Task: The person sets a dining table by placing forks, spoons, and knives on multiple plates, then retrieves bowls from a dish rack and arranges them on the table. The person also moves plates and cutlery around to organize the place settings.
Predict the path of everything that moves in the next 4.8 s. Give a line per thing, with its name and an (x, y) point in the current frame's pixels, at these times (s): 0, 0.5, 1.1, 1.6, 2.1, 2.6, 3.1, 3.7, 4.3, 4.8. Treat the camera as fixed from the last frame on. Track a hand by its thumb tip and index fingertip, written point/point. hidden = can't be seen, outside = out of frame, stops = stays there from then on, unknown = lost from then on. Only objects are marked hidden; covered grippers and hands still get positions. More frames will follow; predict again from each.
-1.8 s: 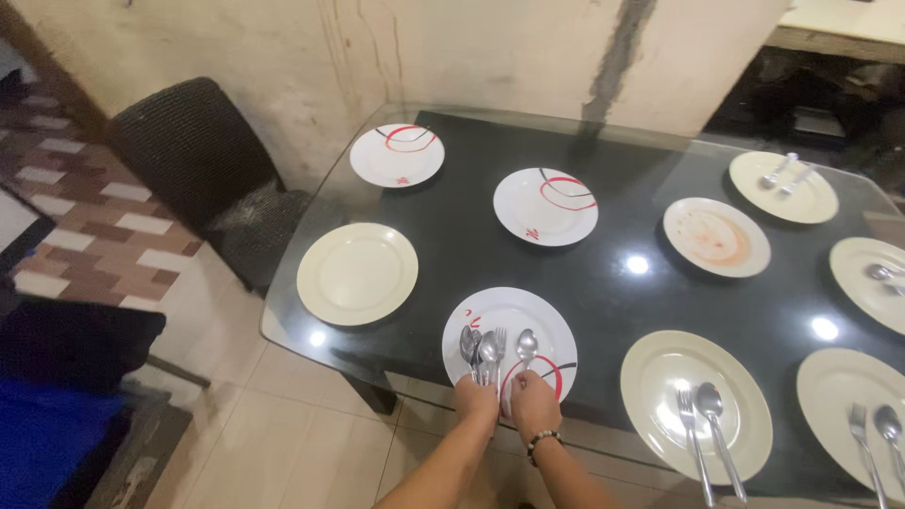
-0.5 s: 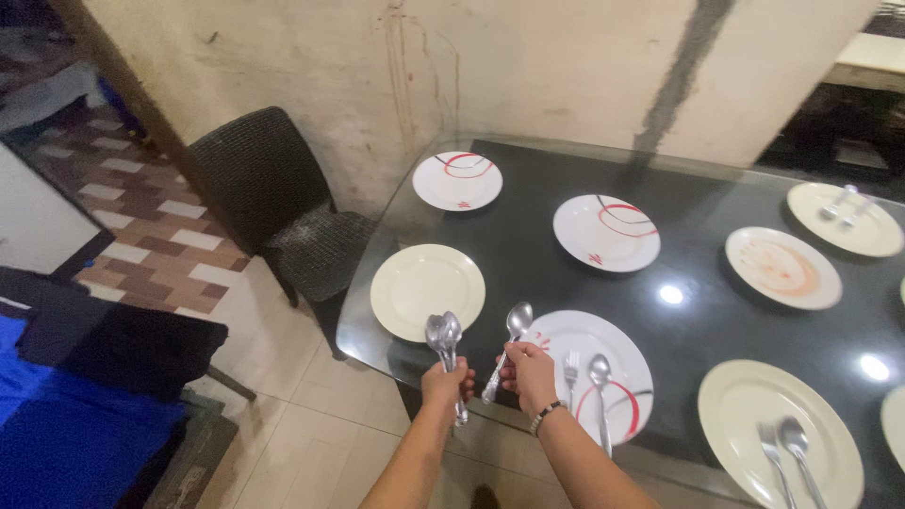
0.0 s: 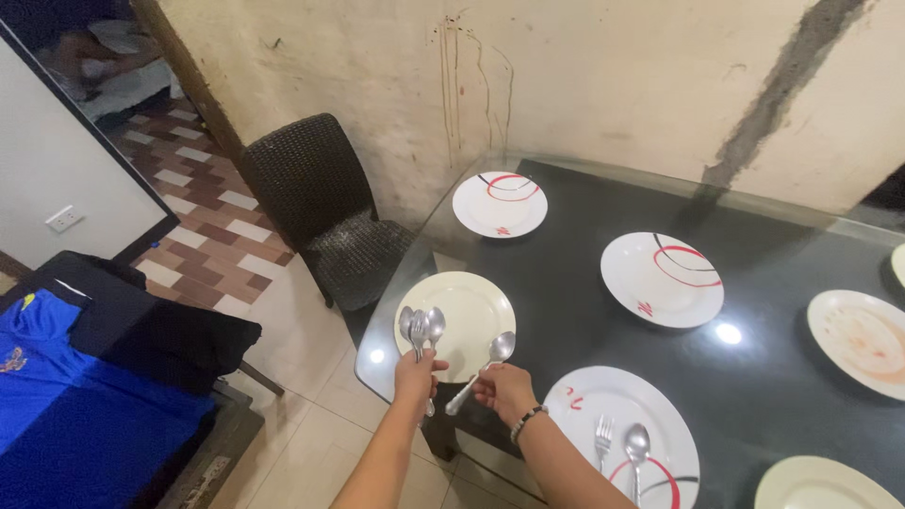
bunch of spoons and forks: (423, 346) (408, 305) (419, 289) (408, 284) (423, 279) (435, 291) (437, 301) (450, 267) (454, 215) (460, 198)
metal spoon: (484, 369) (449, 326) (424, 317) (384, 294) (390, 278) stops
metal spoon: hidden hidden hidden hidden hidden hidden hidden hidden (462, 228) (447, 204)
left hand: (430, 350)/(433, 355) (416, 311)/(419, 313) (419, 299)/(420, 301) (408, 294)/(410, 297) (422, 292)/(421, 295) (428, 301)/(425, 296) (428, 308)/(427, 304) (441, 277)/(440, 279) (448, 230)/(447, 229) (450, 210)/(450, 209)
right hand: (484, 370)/(482, 371) (457, 342)/(453, 344) (445, 339)/(444, 338) (420, 326)/(416, 325) (425, 292)/(415, 294) (444, 312)/(442, 314) (454, 325)/(449, 326) (448, 278)/(443, 281) (454, 242)/(451, 245) (459, 235)/(457, 239)

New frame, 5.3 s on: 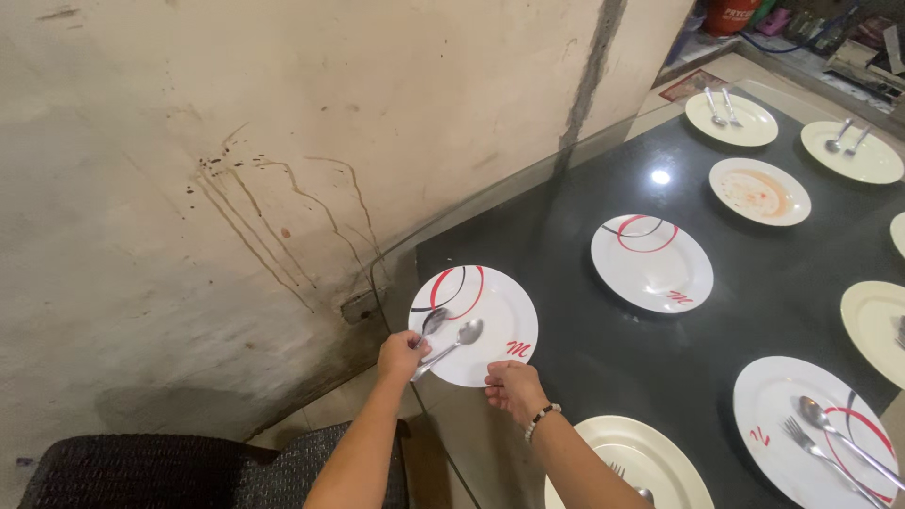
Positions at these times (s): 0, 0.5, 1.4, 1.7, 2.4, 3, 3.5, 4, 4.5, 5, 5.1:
bunch of spoons and forks: (428, 328) (473, 327) (537, 364) (548, 371) (650, 373) hidden hidden hidden hidden hidden hidden
metal fork: hidden hidden (440, 321) (447, 326) (424, 336) stops
metal spoon: hidden hidden hidden hidden hidden (821, 356) (646, 290) (627, 290) (649, 287) (640, 282) (640, 282)
metal spoon: hidden hidden hidden hidden hidden (886, 372) (814, 296) (761, 276) (771, 240) (766, 210) (764, 210)
left hand: (430, 347)/(424, 346) (468, 337)/(468, 348) (441, 328)/(436, 325) (442, 335)/(437, 331) (633, 393)/(634, 413) (801, 379)/(814, 386) (646, 307)/(641, 300) (633, 306)/(623, 304) (678, 288)/(654, 274) (771, 261)/(747, 242) (774, 262)/(749, 244)
right hand: (491, 370)/(488, 370) (485, 334)/(477, 337) (546, 353)/(541, 353) (557, 357)/(553, 358) (651, 371)/(647, 369) (865, 373)/(846, 371) (816, 315)/(802, 311) (770, 300)/(760, 291) (778, 263)/(771, 251) (778, 226)/(766, 219) (777, 227)/(766, 219)

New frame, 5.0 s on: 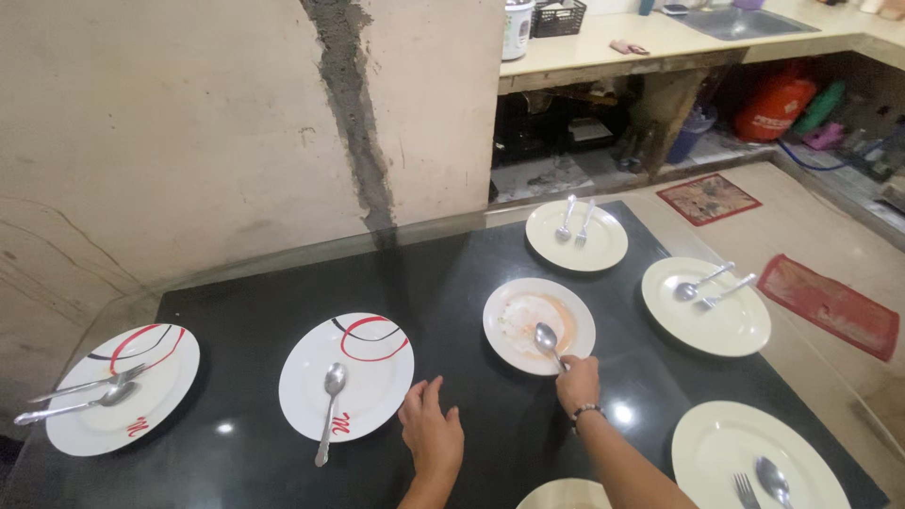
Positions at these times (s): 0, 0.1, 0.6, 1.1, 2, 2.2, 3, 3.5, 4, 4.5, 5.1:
metal spoon: (553, 349) (548, 349) (540, 348) (518, 352) (518, 352) (518, 352) (518, 352) (518, 352) hidden hidden hidden
left hand: (454, 412)/(436, 381) (457, 415)/(440, 385) (458, 417)/(446, 393) (474, 456)/(460, 429) (796, 453)/(763, 424) (784, 414)/(754, 389) (769, 263)/(742, 254) (709, 231)/(682, 228) (664, 125)/(643, 123) (681, 65)/(664, 60) (624, 28)/(608, 28)
right hand: (567, 373)/(563, 360) (563, 373)/(559, 360) (552, 376)/(557, 358) (627, 478)/(625, 462) outside outside (882, 240)/(866, 241) (775, 181)/(761, 181) (720, 104)/(710, 101) (703, 59)/(697, 58) (635, 24)/(631, 24)

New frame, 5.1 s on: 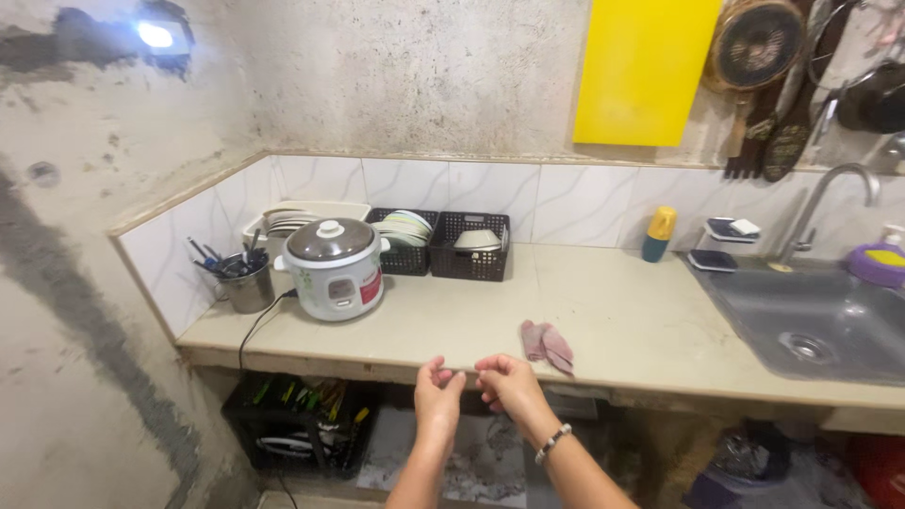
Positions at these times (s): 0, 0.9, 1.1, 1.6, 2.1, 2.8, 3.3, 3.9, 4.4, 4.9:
green-rimmed cream bowl: (477, 240) (477, 240) (477, 240) (470, 246) (471, 243) (472, 239) (452, 227) (427, 271) stops
white bowl: hidden (463, 237) (463, 237) (463, 237) (463, 237) (463, 237) (467, 242) (471, 247) (476, 253) (472, 229)
left hand: (463, 373)/(442, 358) (429, 267)/(415, 262) (423, 266)/(411, 262) (427, 252)/(417, 250) (425, 251)/(418, 251) (427, 249)/(422, 249) (432, 233)/(422, 240) (412, 273)/(406, 277) stops
right hand: (484, 374)/(479, 370) (472, 248)/(469, 247) (468, 244)/(466, 244) (466, 259)/(459, 240) (470, 256)/(454, 240) (469, 243)/(458, 232) (472, 227)/(472, 218) (456, 258)/(455, 243) (461, 263)/(458, 254) (473, 237)/(463, 227)

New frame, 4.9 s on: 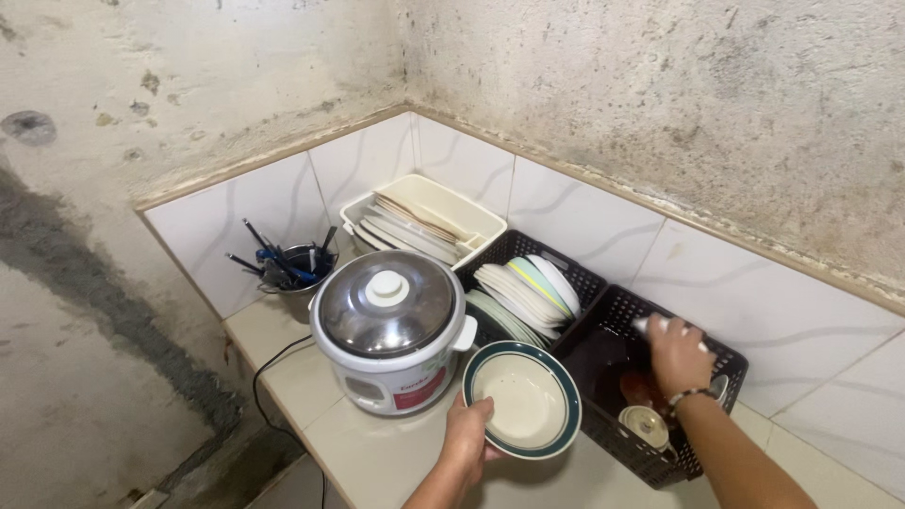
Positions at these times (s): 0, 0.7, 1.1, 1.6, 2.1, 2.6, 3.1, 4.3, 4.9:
green-rimmed cream bowl: (522, 400) (335, 504) outside outside hidden hidden hidden hidden hidden
white bowl: (670, 335) (477, 387) (209, 507) outside outside outside outside outside hidden
left hand: (488, 401)/(482, 384) outside/(299, 501) outside unknown
right hand: (667, 345)/(657, 317) (503, 404)/(509, 379) (249, 508)/(254, 491) outside outside outside outside outside unknown

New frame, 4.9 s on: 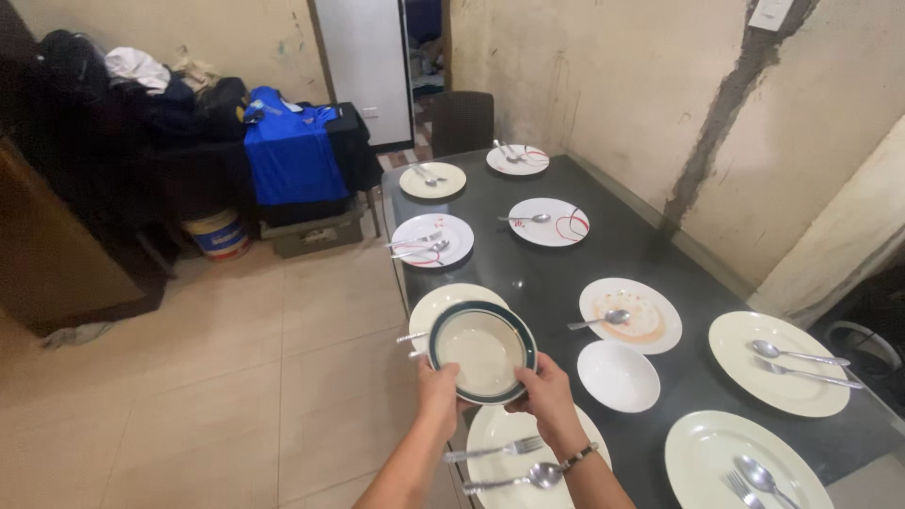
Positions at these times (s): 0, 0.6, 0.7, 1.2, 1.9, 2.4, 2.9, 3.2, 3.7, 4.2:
green-rimmed cream bowl: (481, 352) (500, 292) (509, 288) (519, 288) (526, 291) (517, 286) (496, 278) (496, 278) (496, 278) hidden
left hand: (454, 363)/(441, 347) (471, 299)/(471, 301) (479, 291)/(477, 288) (497, 282)/(492, 273) (504, 286)/(504, 279) (495, 279)/(490, 270) (551, 316)/(555, 289) (632, 435)/(641, 396) outside/(726, 508) outside
right hand: (517, 365)/(513, 359) (524, 311)/(523, 310) (531, 309)/(530, 307) (535, 315)/(535, 312) (537, 320)/(543, 319) (532, 316)/(552, 326) (617, 399)/(631, 403) outside outside outside

